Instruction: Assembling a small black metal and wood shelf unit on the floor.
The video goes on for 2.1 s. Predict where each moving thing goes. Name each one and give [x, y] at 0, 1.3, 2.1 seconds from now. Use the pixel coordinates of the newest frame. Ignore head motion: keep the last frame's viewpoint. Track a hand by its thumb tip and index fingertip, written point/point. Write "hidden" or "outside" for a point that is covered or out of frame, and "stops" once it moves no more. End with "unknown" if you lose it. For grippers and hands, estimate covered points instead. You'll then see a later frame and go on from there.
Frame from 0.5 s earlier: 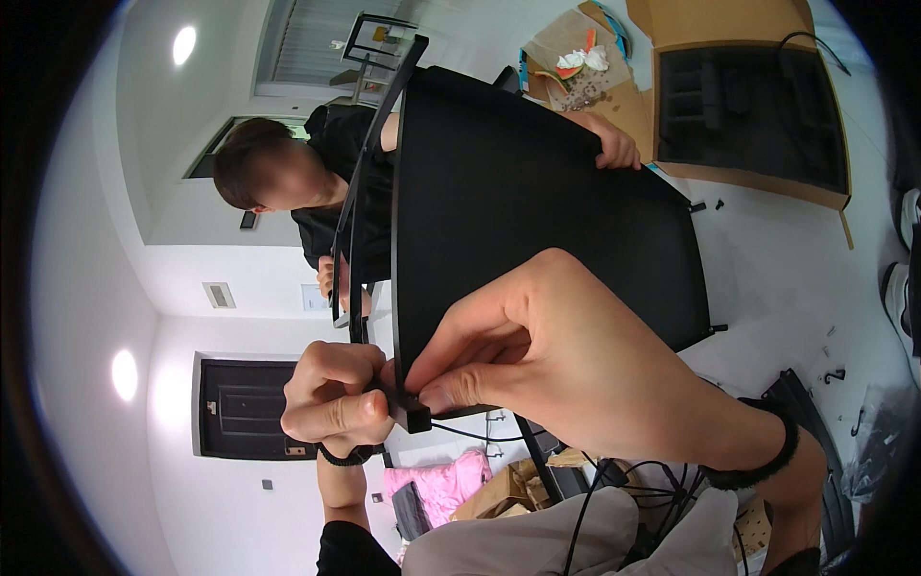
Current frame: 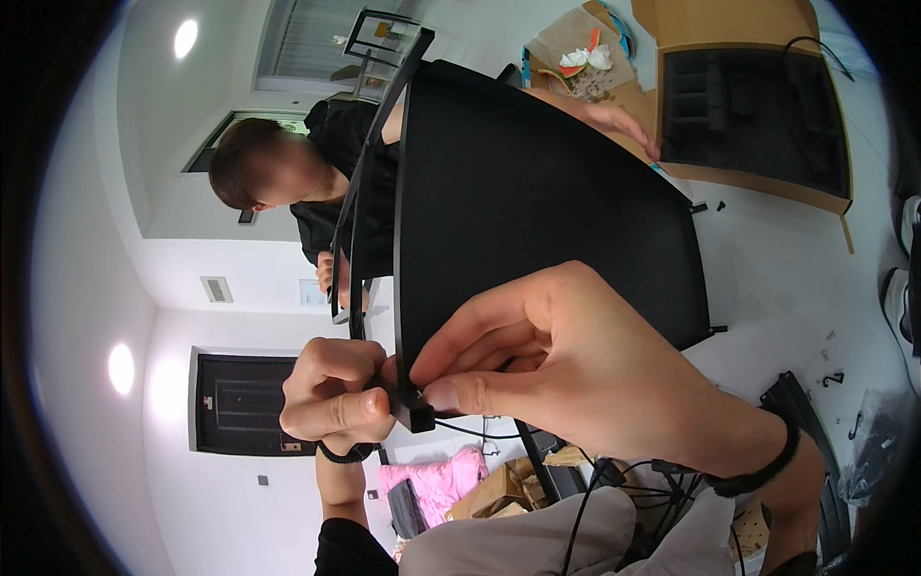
left hand: [393, 387]/[404, 392] [407, 359]/[412, 390] [408, 355]/[413, 383]
right hand: [434, 398]/[423, 380] [452, 405]/[447, 392] [451, 389]/[444, 379]

